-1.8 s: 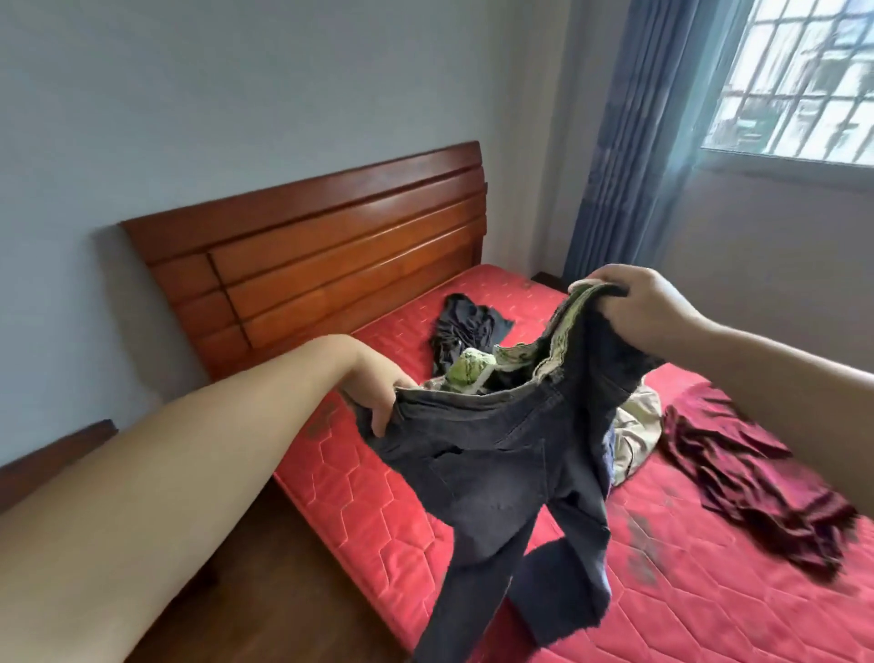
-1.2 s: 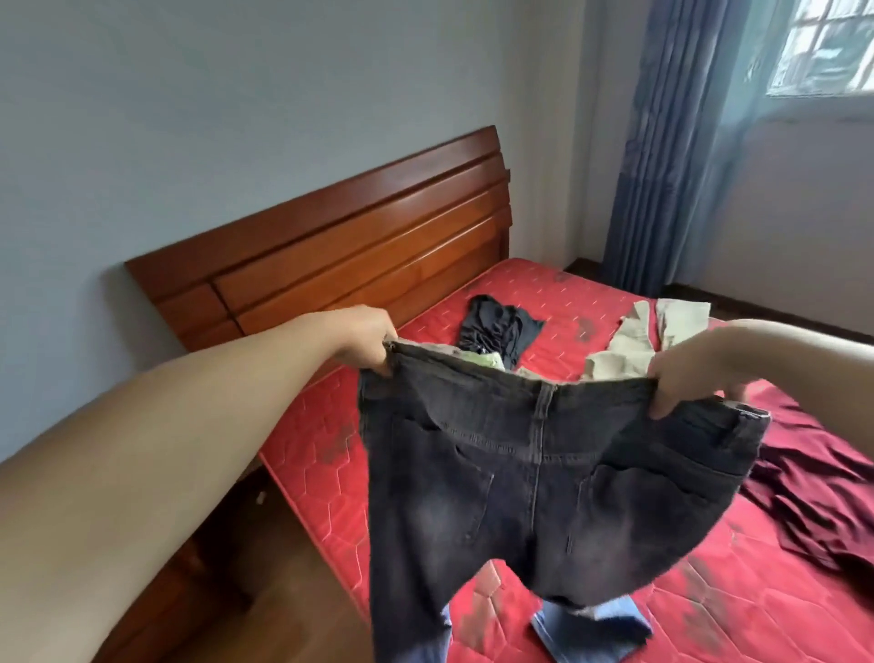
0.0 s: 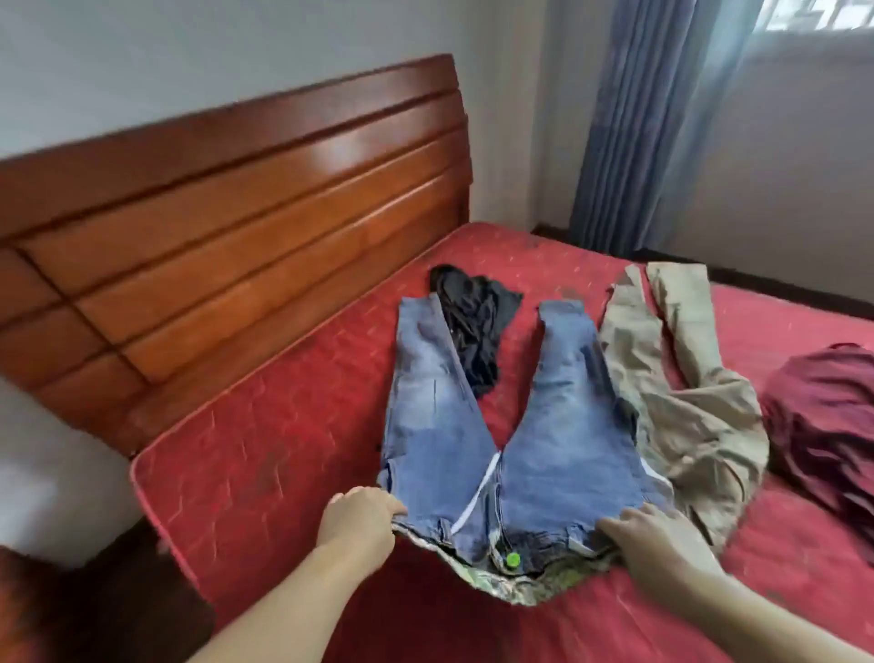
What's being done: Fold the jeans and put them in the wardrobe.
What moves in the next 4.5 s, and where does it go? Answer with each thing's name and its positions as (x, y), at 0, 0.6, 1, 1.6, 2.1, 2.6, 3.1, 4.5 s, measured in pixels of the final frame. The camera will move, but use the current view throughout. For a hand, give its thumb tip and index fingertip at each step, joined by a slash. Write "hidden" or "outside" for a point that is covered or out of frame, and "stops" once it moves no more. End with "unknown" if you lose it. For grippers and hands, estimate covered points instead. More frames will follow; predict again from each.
blue jeans: (526, 458) (518, 548) (522, 551) (528, 575) (532, 576) (532, 576) (532, 594) (528, 586)
left hand: (378, 515)/(410, 496) outside outside outside outside outside outside outside
right hand: (615, 543)/(595, 526) outside outside outside outside outside outside (559, 657)/outside

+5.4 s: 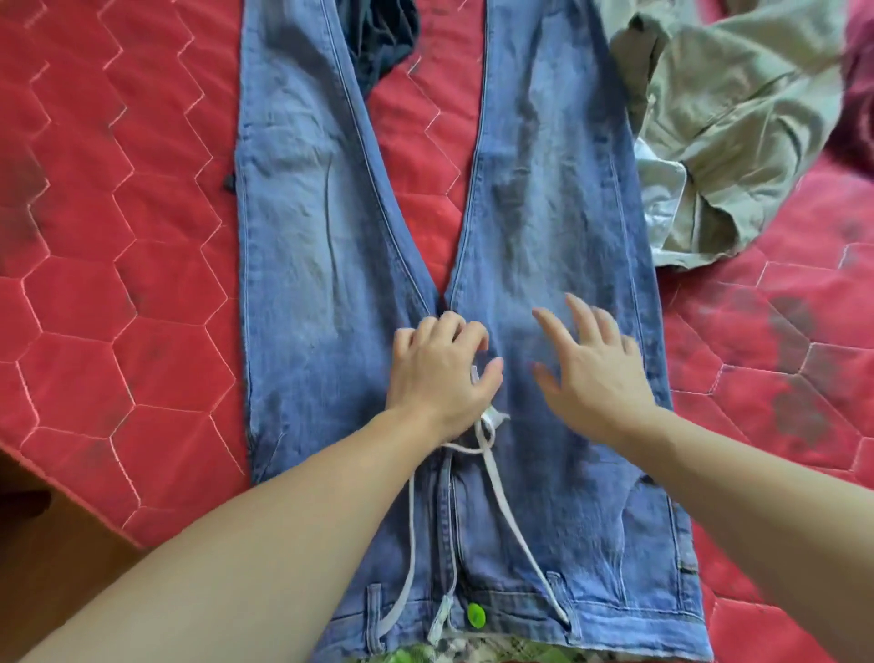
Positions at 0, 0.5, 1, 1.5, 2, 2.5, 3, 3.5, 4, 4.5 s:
blue jeans: (471, 335) (471, 335) (471, 335) (515, 320) (490, 351) (475, 380) (465, 385) (449, 356) (439, 364) (439, 360)
left hand: (497, 355)/(481, 350) (530, 198)/(520, 160) (534, 160)/(519, 128) (531, 164)/(520, 128) (487, 173)/(464, 160) (522, 292)/(530, 284) (527, 318)/(531, 357) (518, 406)/(537, 382) (536, 468)/(533, 449) (556, 543)/(539, 513)
right hand: (536, 362)/(542, 309) (520, 354)/(529, 309) (558, 56)/(566, 31) outside (595, 260)/(597, 252) (626, 331)/(623, 332) (636, 347)/(624, 386) (614, 445)/(597, 427) (613, 457)/(634, 444) (613, 567)/(611, 542)

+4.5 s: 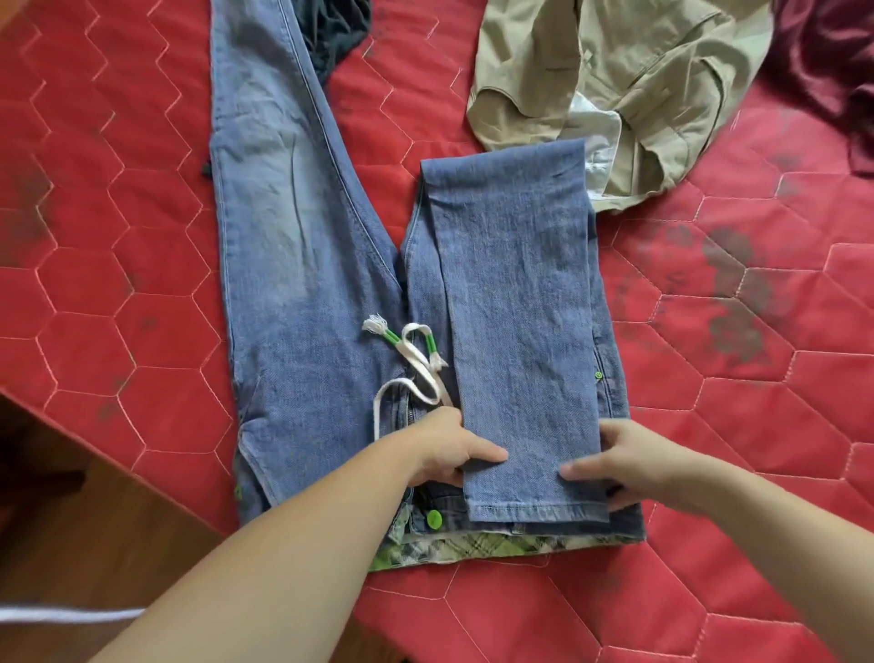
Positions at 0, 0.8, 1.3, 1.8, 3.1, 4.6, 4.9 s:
blue jeans: (430, 335) (464, 379) (464, 379) (341, 247) (393, 351) (401, 361) (407, 360)
left hand: (507, 459)/(496, 441) (323, 278)/(317, 237) (275, 157)/(269, 127) (274, 164)/(269, 134) (275, 306)/(276, 301) (267, 486)/(278, 458) (364, 464)/(379, 450)
right hand: (555, 476)/(557, 457) (390, 283)/(379, 252) (311, 159)/(314, 119) (257, 17)/(264, 21) (353, 282)/(357, 310) (398, 476)/(407, 479) (392, 452)/(419, 465)

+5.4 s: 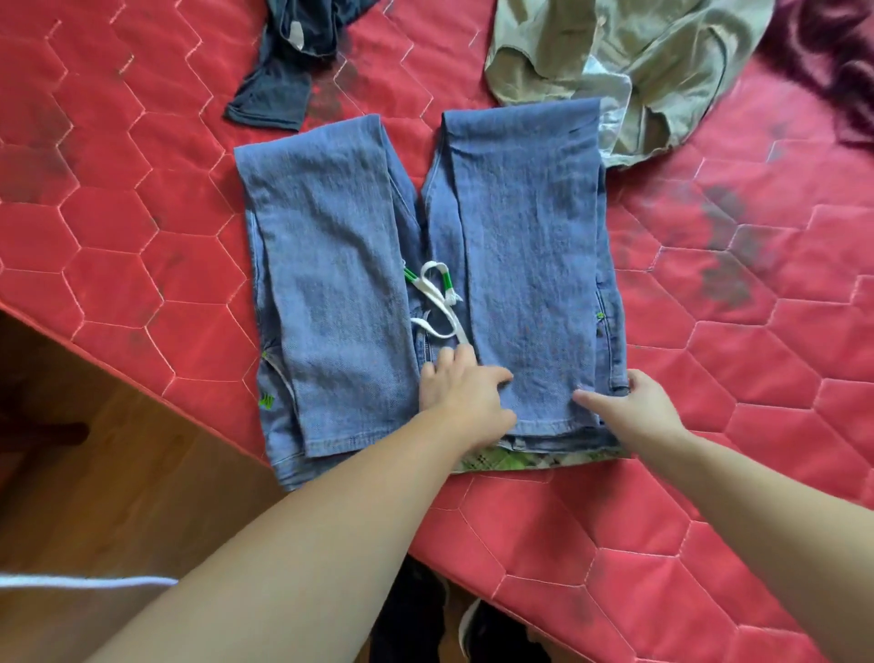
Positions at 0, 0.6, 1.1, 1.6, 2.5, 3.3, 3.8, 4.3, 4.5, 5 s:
blue jeans: (437, 287) (365, 287) (332, 286) (307, 290) (330, 323) (312, 276) (299, 248) (313, 227) (337, 240) (343, 224)
left hand: (508, 404)/(509, 372) (433, 268)/(442, 310) (299, 340)/(318, 357) (276, 352)/(292, 352) (320, 445)/(313, 439) (256, 352)/(254, 365) (255, 290)/(264, 274) (266, 227)/(265, 215) (284, 229)/(284, 228) (278, 183)/(291, 197)
right hand: (574, 398)/(594, 387) (390, 328)/(399, 296) (282, 412)/(277, 360) (270, 417)/(233, 364) (401, 436)/(410, 435) (422, 310)/(399, 318) (378, 289)/(382, 272) (355, 184)/(368, 189) (365, 222)/(379, 227) (391, 195)/(403, 211)

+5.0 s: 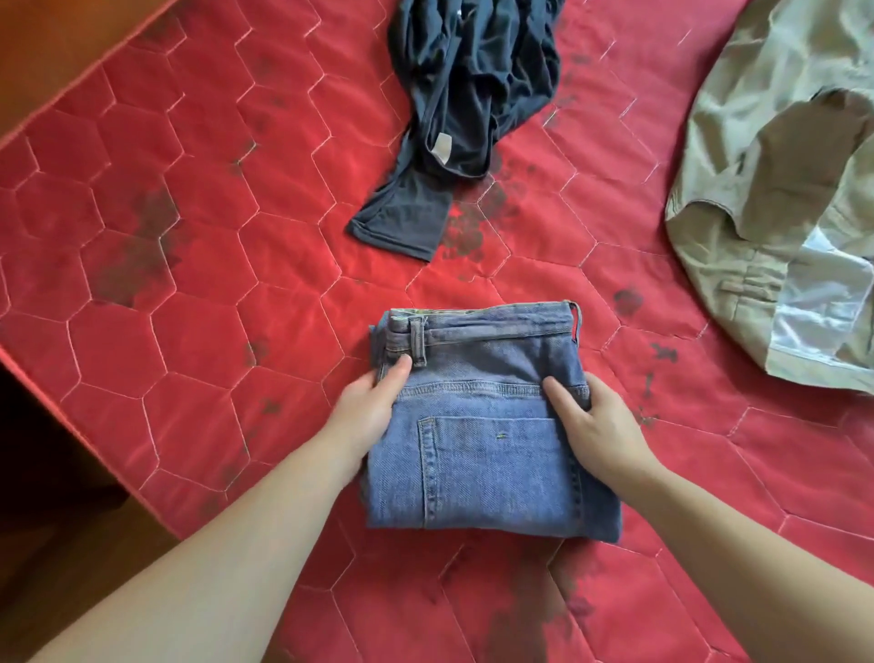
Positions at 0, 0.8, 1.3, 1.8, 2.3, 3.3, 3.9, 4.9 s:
blue jeans: (488, 421) (485, 417) (485, 417) (480, 416) (476, 409) (470, 458) (475, 455) hidden
left hand: (412, 352)/(422, 365) (398, 401)/(373, 380) (477, 399)/(460, 334) (498, 494)/(478, 408) (444, 474)/(456, 444) (424, 394)/(412, 399) (465, 462)/(423, 381) (52, 379)/(263, 422)
right hand: (545, 379)/(552, 395) (552, 365)/(582, 357) (482, 367)/(477, 312) (546, 563)/(522, 443) (539, 473)/(531, 465) (482, 464)/(484, 404) (499, 425)/(520, 373) outside

